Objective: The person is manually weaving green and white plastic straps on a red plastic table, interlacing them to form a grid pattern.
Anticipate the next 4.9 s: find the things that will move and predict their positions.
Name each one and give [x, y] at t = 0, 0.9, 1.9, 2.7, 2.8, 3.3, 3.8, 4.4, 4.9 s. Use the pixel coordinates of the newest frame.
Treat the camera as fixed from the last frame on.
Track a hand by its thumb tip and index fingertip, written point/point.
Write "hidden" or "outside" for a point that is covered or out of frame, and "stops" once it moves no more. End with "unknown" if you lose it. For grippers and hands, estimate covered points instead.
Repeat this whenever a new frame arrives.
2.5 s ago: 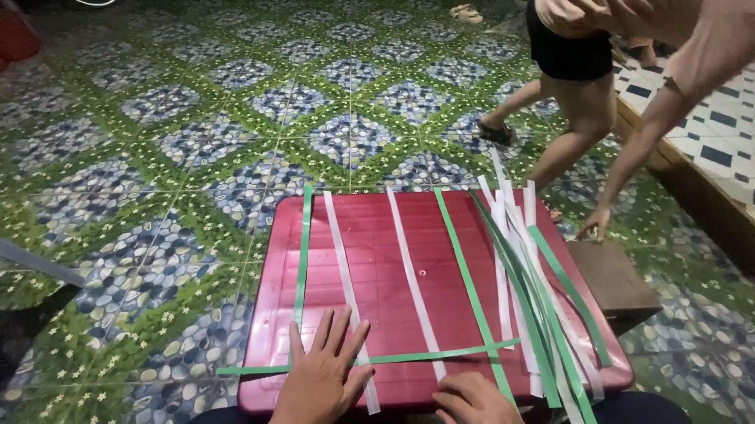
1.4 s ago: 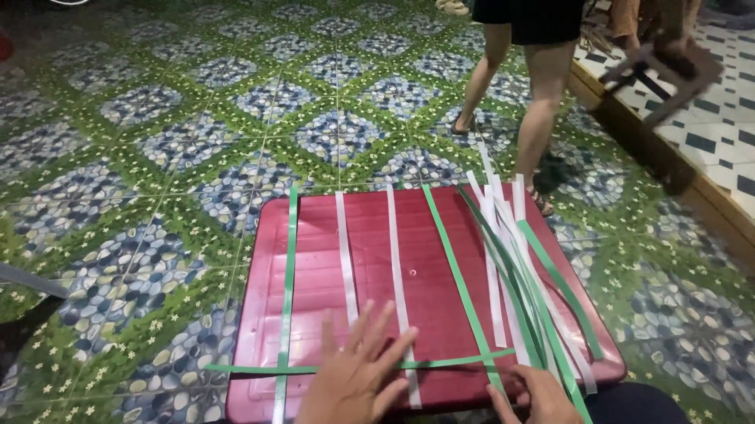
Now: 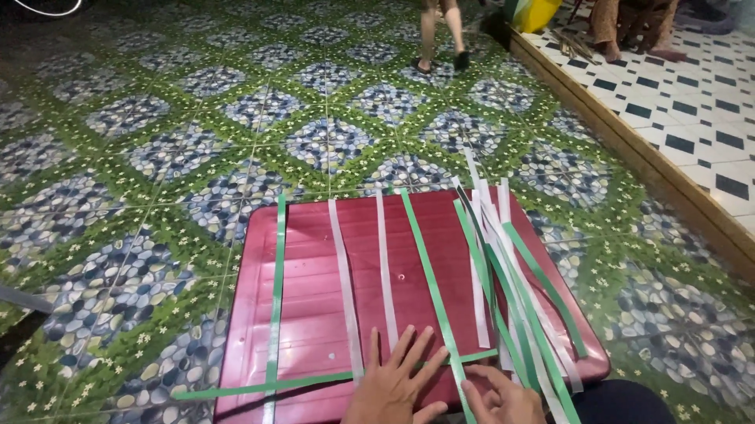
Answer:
green plastic strap: [340, 377] [340, 377] [350, 364] [345, 360] [347, 351] [366, 335] [350, 358] [362, 335] [362, 330]
left hand: [448, 408]/[449, 349] [441, 401]/[443, 348] [444, 414]/[453, 366] [422, 366]/[427, 333] [424, 359]/[422, 332] [425, 339]/[415, 347] [429, 346]/[420, 338] [333, 365]/[333, 328] [308, 362]/[315, 324]
right hand: [464, 382]/[465, 376] [462, 376]/[467, 358] [482, 331]/[492, 319] [435, 347]/[436, 322] [437, 348]/[437, 321] [441, 362]/[439, 340] [467, 352]/[449, 330] [456, 346]/[448, 338] [463, 336]/[451, 339]

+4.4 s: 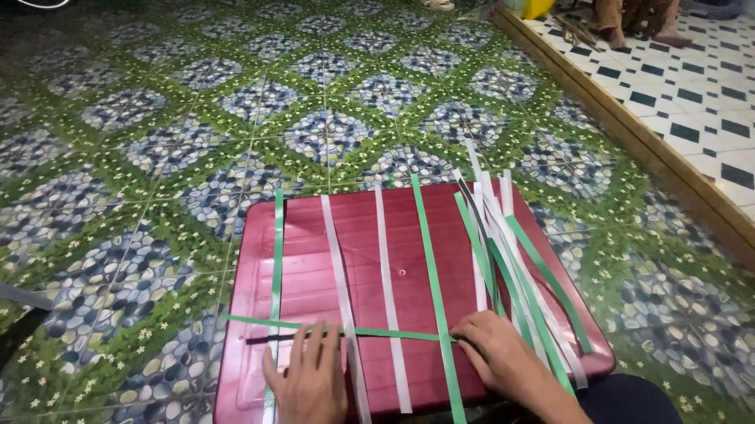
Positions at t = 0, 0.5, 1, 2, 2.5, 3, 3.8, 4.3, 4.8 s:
green plastic strap: [363, 332] [364, 328] [371, 338] [364, 346] [360, 350] [359, 347] [365, 347] [364, 346] [367, 355]
green plastic strap: [435, 290] [435, 290] [435, 290] [435, 290] [435, 290] [428, 286] [462, 293] stops
white plastic strap: [344, 304] [344, 304] [344, 304] [344, 304] [349, 317] [356, 313] [356, 319] stops
left hand: [334, 363]/[334, 326] [309, 360]/[316, 321] [310, 370]/[309, 314] [319, 352]/[312, 336] [392, 367]/[392, 323] [404, 372]/[400, 324] [405, 374]/[401, 324] stops
right hand: [460, 343]/[452, 335] [467, 333]/[455, 336] [462, 325]/[452, 332] [459, 337]/[447, 341] [455, 340]/[441, 341] [427, 367]/[420, 341] [454, 386]/[460, 347] [474, 370]/[478, 340] [485, 364]/[487, 349]

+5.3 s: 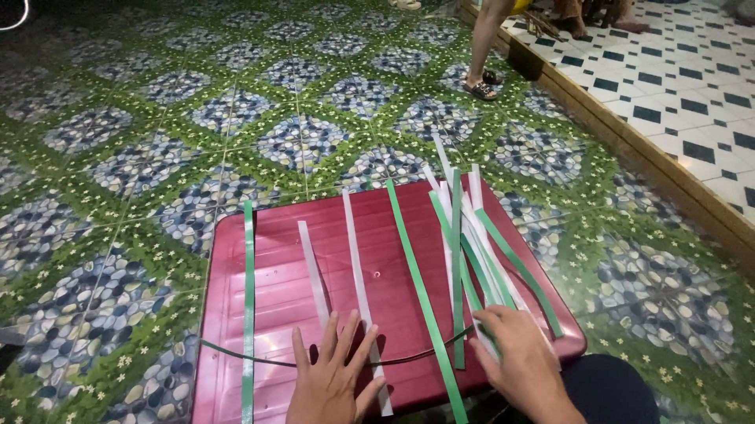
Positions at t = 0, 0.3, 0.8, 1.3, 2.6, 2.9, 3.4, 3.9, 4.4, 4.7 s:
green plastic strap: [340, 366] [339, 364] [341, 362] [335, 348] [318, 343] [337, 341] [340, 349] [342, 358] [345, 368] [337, 370]
green plastic strap: [423, 297] [423, 297] [423, 297] [423, 297] [423, 297] [423, 297] [423, 297] [423, 297] [423, 297] [384, 322]
white plastic strap: [362, 298] [362, 298] [362, 298] [362, 298] [344, 295] [371, 284] [356, 295] [356, 295] [356, 295] [332, 320]
white plastic strap: [326, 329] [326, 329] [326, 329] [326, 329] [301, 311] [316, 298] [329, 312] stops
green plastic strap: [249, 314] [249, 314] [249, 314] [249, 314] [238, 312] [229, 336] stops
left hand: [388, 378]/[377, 325] [380, 381]/[373, 331] [308, 372]/[295, 325] [299, 370]/[280, 342] [302, 380]/[283, 336] [278, 340]/[286, 323] unknown
right hand: [473, 342]/[474, 314] [462, 342]/[458, 326] [460, 330]/[456, 337] [463, 326]/[460, 334] [302, 366]/[296, 332] [326, 341]/[314, 326] unknown

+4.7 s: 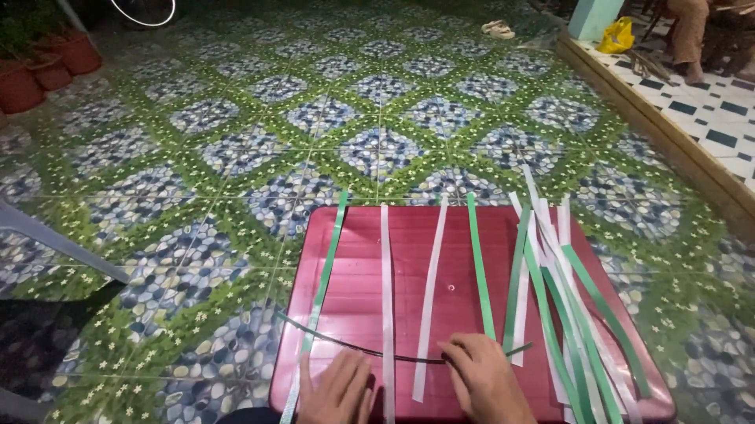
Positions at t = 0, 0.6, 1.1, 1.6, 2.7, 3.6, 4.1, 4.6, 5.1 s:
green plastic strap: [401, 358] [394, 358] [389, 356] [385, 356] [385, 364] [385, 364] [389, 365] [382, 358] [383, 358]
green plastic strap: [485, 300] [471, 306] [467, 307] [457, 310] [460, 304] [466, 304] [454, 307] [454, 307] [468, 302]
white plastic strap: [427, 297] [415, 305] [412, 315] [413, 315] [413, 315] [421, 313] stops
white plastic strap: [387, 314] [372, 318] stops
left hand: [373, 386]/[369, 363] [417, 421]/[403, 367] [410, 418]/[399, 367] [410, 423]/[400, 369] [403, 418]/[395, 367] [401, 417]/[396, 367] [388, 405]/[372, 358] [383, 404]/[372, 362] [384, 411]/[372, 364]
right hand: [451, 360]/[442, 343] outside/[434, 404] outside/[431, 419] [470, 383]/[468, 359] [451, 387]/[450, 352] [418, 422]/[420, 405] [478, 388]/[472, 365] [469, 377]/[463, 351] [484, 390]/[477, 368]

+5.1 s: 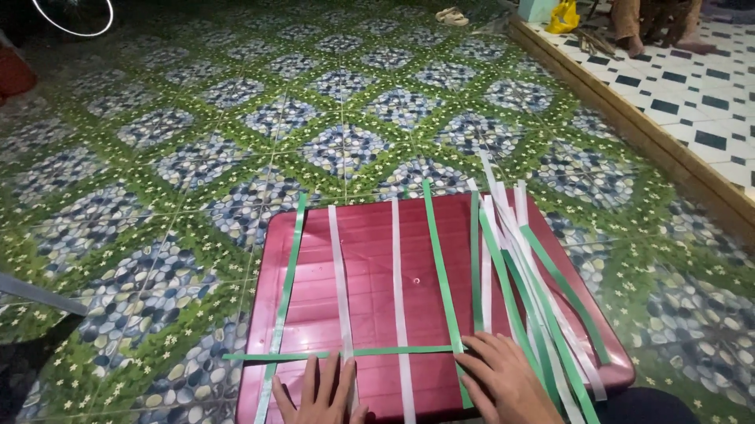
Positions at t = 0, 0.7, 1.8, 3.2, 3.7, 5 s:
green plastic strap: [363, 351] [363, 354] [372, 357] [369, 364] stops
dark green plastic strap: [477, 285] [486, 287] [468, 307] [454, 335] [458, 336] [442, 338]
left hand: [369, 403]/[353, 358] [358, 379]/[353, 362] [330, 402]/[317, 368] [331, 385]/[328, 366] [309, 398]/[290, 370] [296, 367]/[261, 338]
right hand: [464, 375]/[457, 354] [477, 303]/[497, 309] [503, 333]/[497, 332] [483, 355]/[486, 358] [487, 357]/[489, 364] [468, 352]/[460, 337]

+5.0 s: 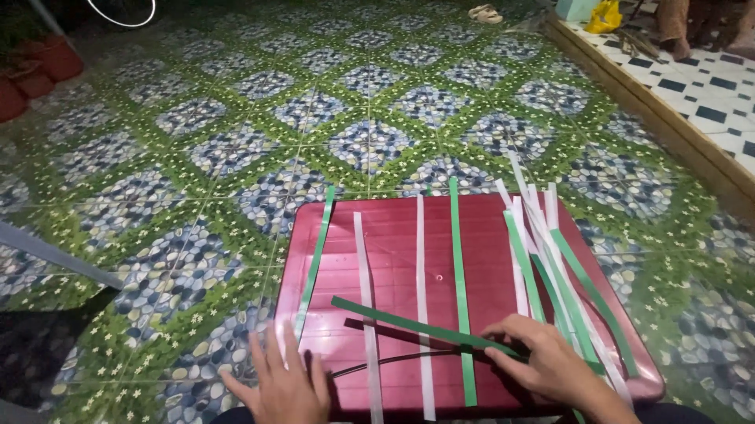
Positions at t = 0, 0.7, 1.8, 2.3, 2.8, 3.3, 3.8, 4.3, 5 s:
green plastic strap: [387, 360] [388, 363] [387, 356] [399, 356] [407, 357] stops
dark green plastic strap: [462, 338] [437, 322] [405, 332] stops
left hand: [317, 354]/[285, 323] [290, 355]/[284, 338] [298, 345]/[290, 334] [388, 357]/[380, 323] [382, 357]/[376, 319] stops
right hand: [488, 354]/[480, 339] [455, 322]/[438, 316] [441, 332]/[412, 325] [430, 338]/[419, 318] [420, 391]/[434, 345] [484, 328]/[486, 312] [411, 286]/[434, 273] [419, 381]/[431, 344] [444, 325]/[450, 307]

